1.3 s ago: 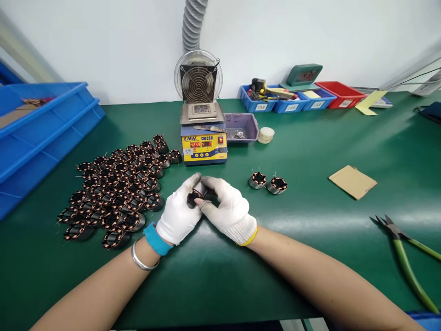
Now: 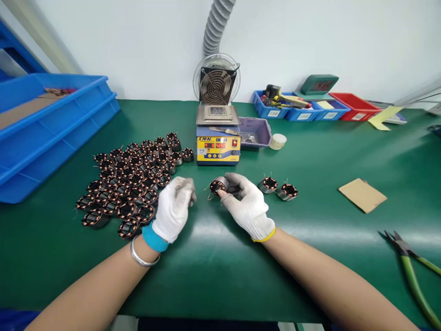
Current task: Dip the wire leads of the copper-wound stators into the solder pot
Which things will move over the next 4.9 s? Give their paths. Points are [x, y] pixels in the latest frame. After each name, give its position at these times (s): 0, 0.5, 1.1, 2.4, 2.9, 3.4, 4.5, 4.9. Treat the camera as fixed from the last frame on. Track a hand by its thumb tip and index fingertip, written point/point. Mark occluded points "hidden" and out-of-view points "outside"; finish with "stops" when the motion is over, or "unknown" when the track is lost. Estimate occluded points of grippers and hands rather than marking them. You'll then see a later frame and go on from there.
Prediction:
copper-wound stator: [218, 187] [231, 164] [222, 86] [209, 136] [204, 183] [231, 101] [225, 103] [226, 100]
left hand: [198, 184]/[196, 193] [223, 209]/[222, 213] [237, 224]/[233, 220] [219, 191]/[205, 169] [210, 190]/[200, 168] [223, 198]/[209, 171] [224, 199]/[214, 173] [224, 199]/[214, 173]
right hand: [219, 191]/[223, 176] [234, 168]/[238, 153] [224, 99]/[225, 86] [208, 138]/[215, 123] [199, 175]/[211, 184] [230, 106]/[236, 99] [222, 106]/[226, 101] [223, 106]/[227, 98]

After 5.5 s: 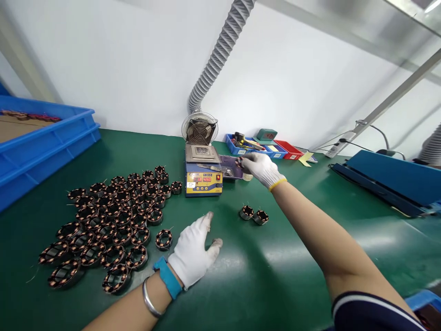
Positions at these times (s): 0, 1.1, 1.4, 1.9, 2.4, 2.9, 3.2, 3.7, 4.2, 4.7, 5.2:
copper-wound stator: [242, 163] [274, 222] stops
copper-wound stator: [164, 240] [194, 236] [196, 239] [194, 229] [194, 225] [200, 227] [201, 226] [209, 223] [206, 221] [201, 226] [201, 237]
left hand: [216, 239]/[212, 214] [189, 241]/[192, 212] [195, 243]/[197, 228] [195, 233]/[193, 226] [201, 229]/[193, 215] [202, 233]/[195, 201] [206, 238]/[195, 203] [201, 231]/[195, 215] [206, 233]/[193, 213] [205, 240]/[201, 214] [201, 244]/[201, 210]
right hand: [242, 161]/[240, 161] [200, 243]/[199, 215] [196, 254]/[198, 226] [201, 239]/[199, 224] [199, 234]/[197, 216] [204, 231]/[202, 211] [205, 233]/[204, 211] [212, 219]/[205, 208] [206, 225]/[207, 206] [200, 232]/[199, 219] [201, 236]/[195, 223]

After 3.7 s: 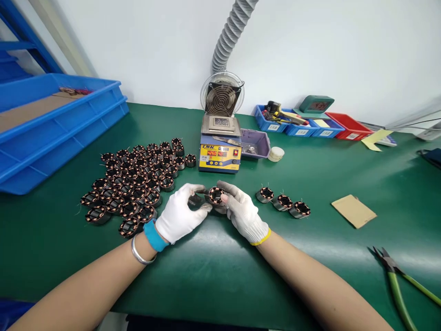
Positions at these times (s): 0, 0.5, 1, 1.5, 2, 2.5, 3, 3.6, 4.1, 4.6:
copper-wound stator: [216, 197] [213, 195] [207, 198] [205, 209] [205, 204] [217, 189] [213, 193] [213, 189] stops
left hand: [208, 204]/[204, 188] [212, 206]/[202, 186] [211, 213]/[210, 188] [208, 217]/[211, 183] [204, 206]/[211, 184] [209, 213]/[206, 216] [209, 195]/[204, 205] [216, 206]/[218, 197] [212, 206]/[208, 198] [214, 202]/[212, 199]
right hand: [219, 194]/[217, 183] [213, 199]/[219, 181] [206, 204]/[208, 193] [206, 208]/[203, 195] [209, 207]/[210, 190] [217, 196]/[222, 181] [212, 199]/[218, 184] [218, 189]/[215, 182] stops

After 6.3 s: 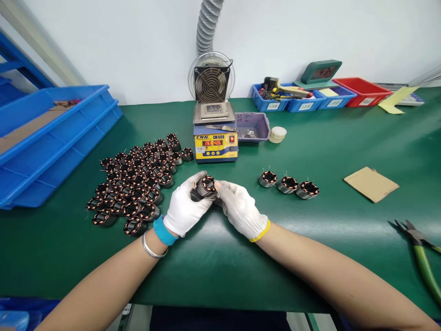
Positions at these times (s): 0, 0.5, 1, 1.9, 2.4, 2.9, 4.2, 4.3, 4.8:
copper-wound stator: [205, 188] [207, 187] [206, 188] [216, 179] [213, 181] [221, 173] [216, 83] [218, 81] [214, 94]
left hand: [214, 193]/[203, 172] [211, 194]/[205, 174] [211, 196]/[207, 174] [221, 209]/[207, 199] [188, 185]/[187, 195] [192, 184]/[192, 193] [226, 202]/[226, 195] stops
right hand: [214, 181]/[207, 181] [213, 194]/[203, 184] [211, 189]/[203, 183] [215, 183]/[215, 172] [212, 188]/[218, 172] [219, 181]/[225, 165] [215, 94]/[218, 84] [215, 92]/[219, 84] [217, 102]/[215, 93]

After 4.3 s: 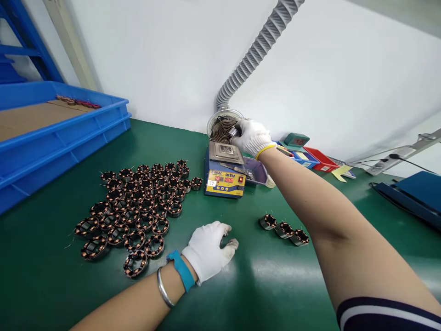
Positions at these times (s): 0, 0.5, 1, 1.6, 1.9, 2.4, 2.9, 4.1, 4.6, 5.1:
copper-wound stator: [236, 131] [229, 138] [233, 134] [209, 207] [212, 210] [218, 218] [235, 144] [233, 142] [300, 200] [314, 243]
copper-wound stator: [154, 246] [154, 246] [154, 246] [154, 246] [154, 246] [154, 246] [154, 246] [154, 246] [154, 246] [169, 245]
left hand: [233, 240]/[230, 231] [234, 240]/[230, 230] [232, 235]/[228, 223] [211, 213]/[201, 194] [214, 216]/[209, 194] [211, 212]/[215, 200] [230, 226]/[218, 203] [229, 228]/[221, 206] [229, 237]/[227, 213] [207, 253]/[201, 237]
right hand: [232, 138]/[235, 133] [230, 145]/[229, 137] [229, 140]/[231, 135] [212, 202]/[214, 214] [210, 207]/[214, 209] [214, 221]/[213, 213] [232, 148]/[236, 145] [230, 144]/[234, 142] [303, 206]/[297, 207] [304, 225]/[301, 214]

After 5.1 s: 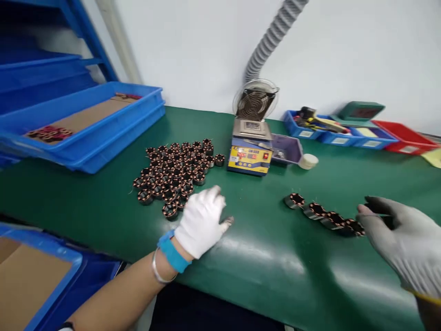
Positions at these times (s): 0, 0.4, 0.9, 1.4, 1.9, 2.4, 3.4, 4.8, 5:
copper-wound stator: [194, 205] [202, 207] [236, 196] [238, 196] [244, 194] [247, 193] [266, 162] [237, 145] [226, 166]
left hand: [225, 215]/[220, 202] [206, 204]/[202, 203] [240, 201]/[233, 188] [239, 200]/[242, 183] [235, 202]/[233, 206] [239, 188]/[231, 197] [244, 190]/[242, 194] [238, 185]/[231, 167] [233, 181]/[226, 166]
right hand: [341, 205]/[341, 196] [231, 218]/[224, 206] [247, 196]/[243, 188] [241, 197]/[239, 184] [244, 197]/[245, 185] [243, 195]/[245, 183] [264, 164]/[267, 153] [235, 143]/[240, 133] [227, 165]/[229, 154]

